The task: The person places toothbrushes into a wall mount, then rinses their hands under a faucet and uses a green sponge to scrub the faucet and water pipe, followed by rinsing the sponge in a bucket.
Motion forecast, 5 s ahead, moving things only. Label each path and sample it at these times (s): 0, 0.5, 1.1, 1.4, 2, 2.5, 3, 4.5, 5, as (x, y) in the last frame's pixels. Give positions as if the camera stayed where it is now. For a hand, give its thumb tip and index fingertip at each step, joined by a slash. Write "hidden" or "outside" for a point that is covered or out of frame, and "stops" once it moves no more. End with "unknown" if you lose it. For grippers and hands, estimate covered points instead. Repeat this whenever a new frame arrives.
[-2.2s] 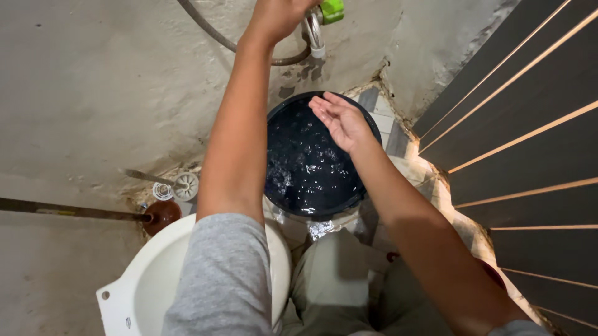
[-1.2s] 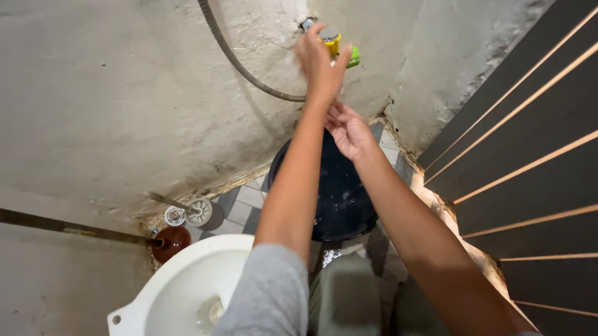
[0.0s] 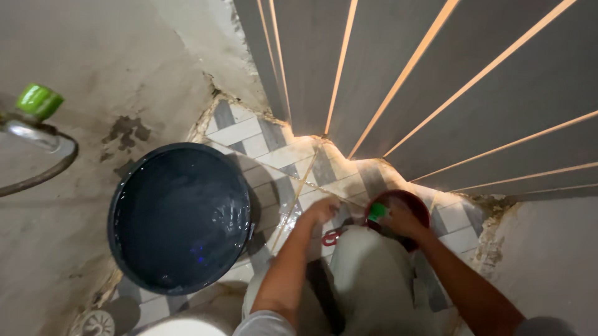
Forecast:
red water dipper: (400, 217) (409, 210) (354, 182) (305, 176) (311, 195) (259, 214) (127, 257) (208, 80) (251, 115)
green scrub brush: (377, 212) (382, 215) (337, 194) (312, 173) (335, 170) (311, 153) (254, 149) (263, 135) (263, 135)
left hand: (337, 212)/(341, 203) (359, 233)/(358, 225) (333, 216)/(321, 215) (307, 208)/(295, 212) (318, 226)/(305, 230) (284, 248)/(276, 245) (183, 278)/(184, 279) (239, 134)/(262, 144) (285, 149)/(282, 147)
right hand: (378, 218)/(380, 205) (378, 222)/(378, 215) (339, 202)/(331, 186) (323, 198)/(315, 190) (333, 196)/(324, 184) (297, 197)/(287, 172) (222, 219)/(216, 205) (241, 85)/(239, 47) (276, 116)/(269, 110)

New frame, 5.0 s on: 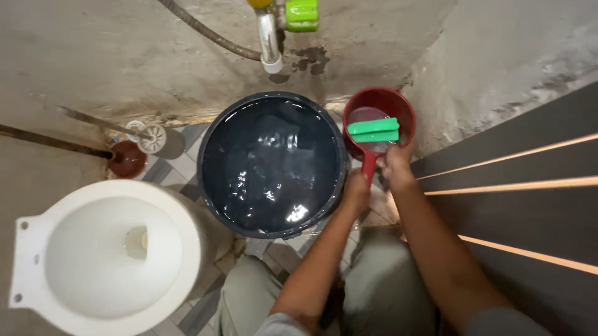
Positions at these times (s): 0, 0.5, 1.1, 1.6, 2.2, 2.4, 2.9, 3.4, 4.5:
black plastic bucket: (272, 165) (272, 165) (265, 159) (269, 178) (260, 191) (252, 196) (254, 209) (257, 211) (262, 218)
red water dipper: (378, 122) (370, 136) (350, 137) stops
left hand: (364, 175)/(364, 169) (332, 179)/(339, 166) (197, 168)/(180, 144) (199, 157)/(201, 130) (206, 148)/(212, 125) (202, 154)/(206, 132) (196, 179)/(194, 159) (189, 179)/(192, 170) (307, 146)/(307, 138)
right hand: (390, 143)/(393, 132) (378, 144)/(379, 144) (305, 111)/(316, 110) (328, 155)/(338, 160) (321, 196)/(329, 199) (315, 186)/(327, 193) (269, 143)/(265, 129) (274, 143)/(270, 130) (346, 155)/(348, 148)

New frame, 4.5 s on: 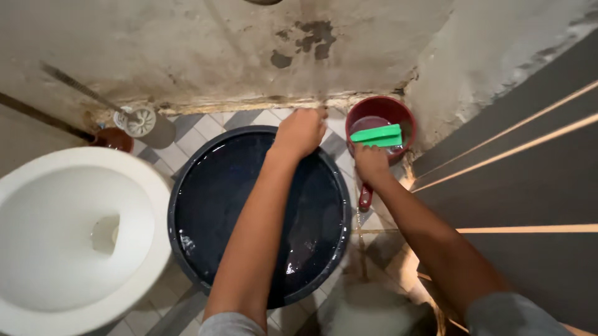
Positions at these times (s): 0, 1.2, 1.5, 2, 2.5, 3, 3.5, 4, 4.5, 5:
green scrub brush: (377, 136) (356, 138) (359, 138) outside outside outside outside outside outside outside
left hand: (325, 127)/(325, 120) (322, 108)/(323, 104) (323, 115)/(321, 111) outside outside outside outside outside outside outside
right hand: (359, 158)/(361, 150) (363, 145)/(357, 136) (361, 150)/(361, 141) (358, 3)/outside outside outside outside outside outside outside

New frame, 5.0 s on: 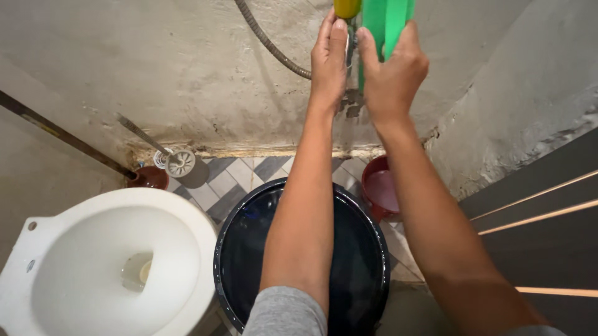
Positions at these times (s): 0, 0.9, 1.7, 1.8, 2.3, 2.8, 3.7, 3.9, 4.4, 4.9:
green scrub brush: (385, 25) (381, 32) (370, 13) (358, 12) outside outside outside outside outside outside
left hand: (339, 24)/(344, 6) (340, 27)/(344, 8) (337, 26)/(337, 6) (336, 26)/(335, 8) (330, 29)/(336, 14) (318, 35)/(336, 20) (328, 31)/(339, 12) (330, 33)/(339, 14) (331, 29)/(339, 11) (325, 31)/(334, 14)
right hand: (366, 32)/(390, 35) (361, 47)/(386, 41) outside outside outside outside outside/(367, 7) outside outside outside

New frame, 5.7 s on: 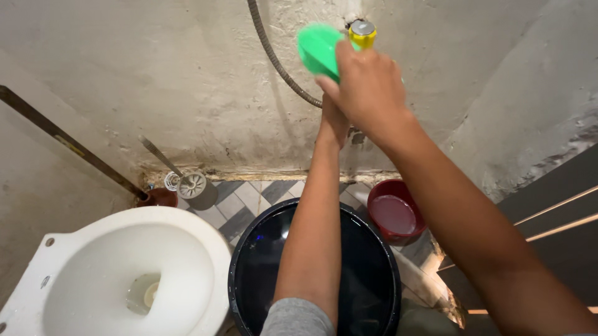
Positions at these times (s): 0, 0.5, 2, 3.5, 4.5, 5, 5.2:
green scrub brush: (324, 51) (391, 39) (383, 93) (395, 76) (389, 83) (394, 76) (390, 74)
left hand: (350, 82)/(361, 80) (345, 79)/(349, 63) (351, 81)/(357, 75) stops
right hand: (322, 84)/(346, 64) (375, 41)/(398, 39) (376, 91)/(383, 99) (383, 74)/(407, 73) (377, 90)/(403, 82) (379, 81)/(402, 73) (376, 89)/(402, 78)

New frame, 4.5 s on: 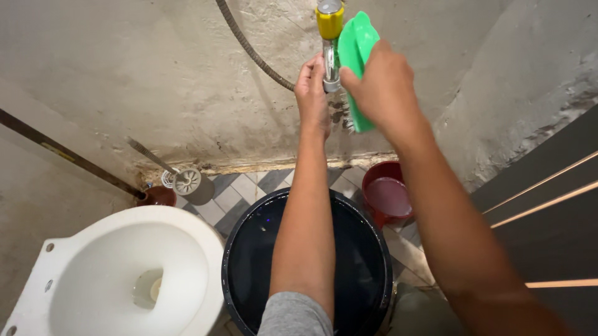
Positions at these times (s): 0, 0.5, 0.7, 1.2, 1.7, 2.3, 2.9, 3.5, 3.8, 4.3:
green scrub brush: (358, 61) (362, 53) (359, 51) (423, 76) (380, 198) (422, 44) (355, 11) outside (358, 35) (386, 45)
left hand: (316, 61)/(325, 54) (317, 61)/(326, 56) (318, 63)/(327, 57) (349, 73)/(325, 56) (344, 67)/(322, 56) (348, 53)/(325, 34) (344, 48)/(335, 45) (343, 49)/(334, 48) (340, 47)/(333, 45) (351, 51)/(337, 49)
right hand: (345, 70)/(373, 59) (346, 60)/(371, 49) (345, 68)/(372, 55) (424, 61)/(430, 70) (375, 194)/(379, 191) (434, 30)/(431, 48) (348, 8)/(361, 21) (336, 10)/(352, 6) (357, 39)/(357, 43) (384, 45)/(385, 61)

